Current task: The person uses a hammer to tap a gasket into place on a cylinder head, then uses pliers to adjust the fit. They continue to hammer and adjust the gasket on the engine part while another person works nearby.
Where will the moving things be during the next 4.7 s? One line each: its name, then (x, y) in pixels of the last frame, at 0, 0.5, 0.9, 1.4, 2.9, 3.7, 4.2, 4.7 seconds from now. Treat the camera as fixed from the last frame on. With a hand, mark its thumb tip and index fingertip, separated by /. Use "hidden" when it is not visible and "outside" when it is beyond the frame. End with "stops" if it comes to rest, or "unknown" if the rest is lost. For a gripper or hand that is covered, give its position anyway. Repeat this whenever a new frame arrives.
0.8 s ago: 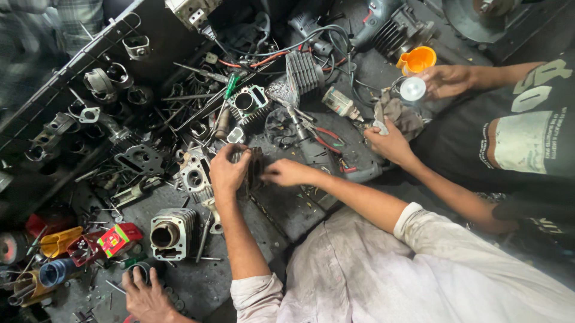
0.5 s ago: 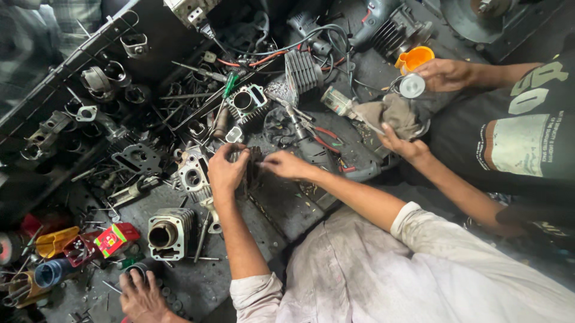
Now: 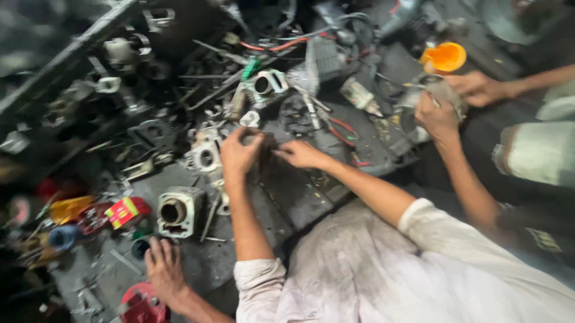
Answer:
finned engine cylinder with gasket: (264, 151) (264, 154) (260, 152) (285, 187) (267, 182) stops
red-handled pliers: (336, 127) (336, 127) (336, 127) (336, 127) (295, 194) (296, 192) (290, 187) (303, 185)
left hand: (263, 135)/(257, 131) (267, 137)/(256, 131) (265, 153)/(242, 139) (263, 192)/(254, 189) (258, 180)/(255, 153) (263, 179)/(261, 156) stops
right hand: (277, 156)/(282, 158) (286, 159)/(289, 163) (320, 147)/(317, 136) (299, 156)/(291, 136) (316, 199)/(294, 191) (311, 202)/(293, 196) (298, 197)/(292, 188) (321, 184)/(304, 182)

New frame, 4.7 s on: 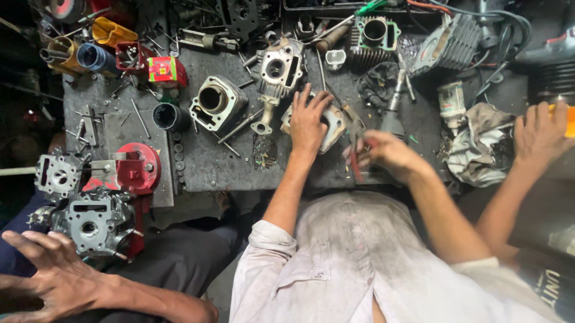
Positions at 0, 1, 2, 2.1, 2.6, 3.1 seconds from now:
red-handled pliers: (355, 148) (341, 156) (348, 166) (350, 163) (371, 103) (368, 105)
left hand: (317, 118)/(332, 97) (324, 119)/(334, 98) (322, 128)/(346, 108) (324, 127)/(348, 106) (316, 125)/(336, 103) (322, 122)/(331, 104)
right hand: (373, 157)/(360, 146) (350, 171)/(332, 163) (351, 183)/(350, 179) (354, 180)/(353, 178) (374, 121)/(363, 112) (373, 106)/(373, 87)

